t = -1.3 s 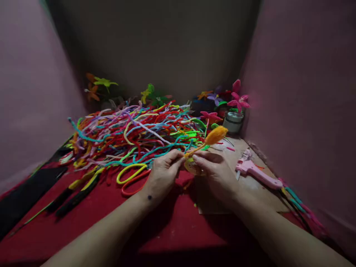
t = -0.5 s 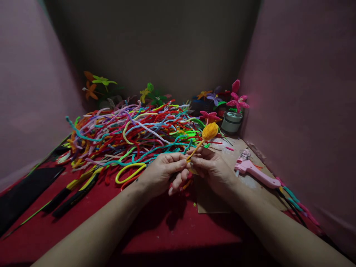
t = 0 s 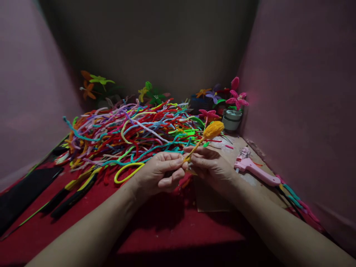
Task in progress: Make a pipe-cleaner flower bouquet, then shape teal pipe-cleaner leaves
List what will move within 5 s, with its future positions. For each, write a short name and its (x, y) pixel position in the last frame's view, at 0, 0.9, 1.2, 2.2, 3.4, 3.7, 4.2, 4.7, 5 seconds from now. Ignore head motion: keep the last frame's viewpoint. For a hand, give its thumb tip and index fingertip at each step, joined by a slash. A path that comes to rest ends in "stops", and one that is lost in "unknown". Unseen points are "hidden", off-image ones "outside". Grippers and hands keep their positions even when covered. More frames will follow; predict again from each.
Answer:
orange pipe-cleaner tulip: (207, 135) (205, 141) (204, 137) (209, 135) (210, 137) (210, 135) (276, 87) (259, 111) (277, 109)
small yellowish tape roll: (192, 169) (190, 168) (189, 166) (193, 164) (193, 166) (194, 165) (228, 125) (227, 135) (235, 128)
green pipe-cleaner leaf: hidden hidden hidden hidden hidden hidden (199, 150) (199, 150) (206, 146)
left hand: (183, 160)/(185, 168) (183, 159)/(182, 163) (187, 161)/(185, 166) (191, 169)/(190, 162) (178, 147)/(182, 162) (183, 154)/(182, 163) (180, 156)/(180, 157) (181, 152)/(182, 150) (209, 151)/(207, 148)
right hand: (190, 159)/(186, 152) (188, 157)/(186, 160) (188, 159)/(185, 154) (192, 155)/(193, 154) (192, 156)/(191, 154) (191, 157)/(194, 160) (235, 110)/(234, 113) (226, 126)/(223, 128) (237, 120)/(234, 121)

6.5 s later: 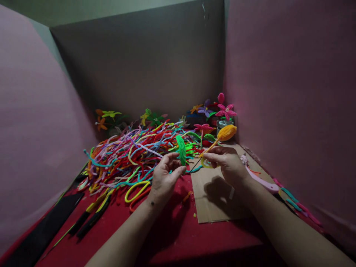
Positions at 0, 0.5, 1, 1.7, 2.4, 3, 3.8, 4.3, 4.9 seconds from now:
orange pipe-cleaner tulip: (221, 136) (203, 151) (204, 153) (198, 158) (198, 160) (199, 159) (203, 153) stops
small yellowish tape roll: (207, 161) (198, 185) (196, 183) hidden hidden hidden (198, 184) stops
green pipe-cleaner leaf: (181, 150) (192, 153) (187, 157) (183, 160) (182, 159) (183, 162) (186, 161) stops
scissors with yellow and red handles: (142, 193) (142, 193) (142, 193) (142, 193) (142, 193) (142, 193) (147, 191) (145, 192) (143, 183)
left hand: (185, 166)/(179, 156) (187, 169)/(185, 167) (184, 165)/(180, 158) (184, 167)/(186, 167) (185, 167)/(186, 172) (181, 162)/(181, 166) (146, 193)/(144, 192) (136, 195)/(136, 200) (139, 184)/(145, 169)
right hand: (205, 153)/(203, 155) (194, 178)/(192, 175) (190, 178)/(192, 177) (188, 185)/(189, 183) (189, 186)/(188, 185) (189, 186)/(189, 186) (192, 180)/(196, 178) stops

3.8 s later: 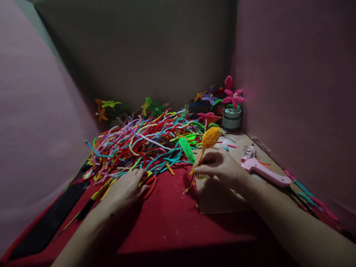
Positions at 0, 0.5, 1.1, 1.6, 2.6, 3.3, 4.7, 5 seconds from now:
orange pipe-cleaner tulip: (207, 142) (206, 143) (207, 143) (205, 145) (204, 147) stops
scissors with yellow and red handles: (149, 181) (147, 182) (144, 173) (162, 172) (164, 172) (152, 173) (160, 174) (160, 173)
left hand: (147, 183)/(146, 181) (138, 184)/(138, 189) (140, 174)/(145, 159) (154, 179)/(164, 164) (149, 183)/(162, 166) (145, 180)/(152, 164) (155, 182)/(159, 173) (162, 175)/(164, 167)
right hand: (195, 171)/(198, 169) (193, 172)/(197, 169) (194, 172)/(197, 168) (194, 175)/(198, 172) (194, 176)/(194, 175) stops

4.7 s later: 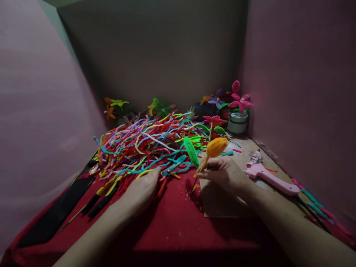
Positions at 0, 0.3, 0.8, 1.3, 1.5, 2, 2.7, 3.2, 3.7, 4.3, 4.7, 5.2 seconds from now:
orange pipe-cleaner tulip: (212, 152) (212, 151) (215, 150) (218, 146) (218, 144) (217, 144) (216, 148) (215, 149) (216, 146) (220, 152) (217, 147) (213, 144)
green pipe-cleaner leaf: (191, 152) (191, 152) (190, 152) (185, 145) (186, 146) (197, 154) (196, 149) (197, 149) (201, 147) (204, 148) (206, 147) (202, 147)
left hand: (159, 182)/(163, 173) (166, 175)/(168, 167) (187, 170)/(192, 167) (191, 159)/(191, 158) (191, 163)/(189, 166) (196, 174)/(196, 168) (195, 169)/(191, 165) (197, 171)/(193, 168) (200, 178)/(200, 169) (195, 171)/(194, 168) (195, 172)/(194, 168) (195, 169)/(193, 170)
right hand: (198, 176)/(198, 176) (197, 175)/(197, 176) (197, 177)/(197, 173) (200, 171)/(198, 168) (201, 168)/(198, 168) (199, 169)/(201, 169) (197, 174)/(198, 171) (196, 174)/(198, 174) (198, 168)/(202, 170) (198, 172)/(192, 165) (197, 169)/(194, 167) (199, 170)/(196, 167)

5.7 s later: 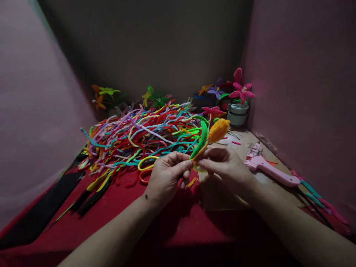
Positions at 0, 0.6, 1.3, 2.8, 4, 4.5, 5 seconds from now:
green pipe-cleaner leaf: (202, 139) (205, 142) (206, 150) (213, 146) (217, 150) (219, 149) (211, 146)
left hand: (192, 161)/(191, 162) (194, 163)/(191, 165) (195, 163)/(195, 164) (192, 169)/(197, 162) (191, 169)/(189, 180) (196, 170)/(193, 164) (191, 163)/(190, 170)
right hand: (198, 163)/(196, 162) (197, 163)/(195, 159) (197, 161)/(194, 157) (196, 162)/(193, 157) (196, 168)/(195, 162) (196, 164)/(195, 164) (197, 162)/(190, 167)

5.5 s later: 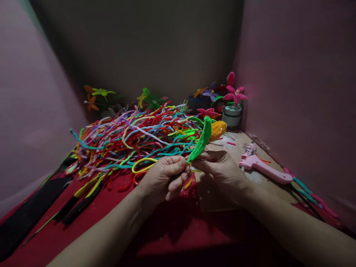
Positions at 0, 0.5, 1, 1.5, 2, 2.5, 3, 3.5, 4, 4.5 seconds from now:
orange pipe-cleaner tulip: (215, 133) (211, 139) (211, 141) (210, 136) (195, 123) (190, 124) (197, 129) (195, 126) (199, 128) (199, 127)
small yellowish tape roll: (196, 169) (194, 173) (194, 169) (194, 164) (194, 160) (193, 161) (191, 161) (190, 161) (193, 161) (193, 162)
green pipe-cleaner leaf: (202, 139) (200, 143) (195, 140) (196, 137) (192, 138) (186, 139) (199, 139) (196, 136) (190, 137) (189, 136)
left hand: (188, 162)/(186, 177) (188, 165)/(189, 179) (186, 166)/(189, 168) (190, 165)/(188, 172) (189, 161)/(187, 165) (182, 159)/(179, 164) (184, 164)/(180, 171) (181, 157)/(181, 161) (184, 158)/(184, 168) (184, 160)/(181, 167)
right hand: (194, 162)/(188, 155) (192, 167)/(189, 164) (188, 163)/(187, 164) (191, 161)/(186, 161) (186, 155)/(188, 158) (182, 154)/(182, 155) (185, 159)/(183, 159) (183, 153)/(184, 163) (186, 155)/(189, 156) (184, 156)/(188, 161)

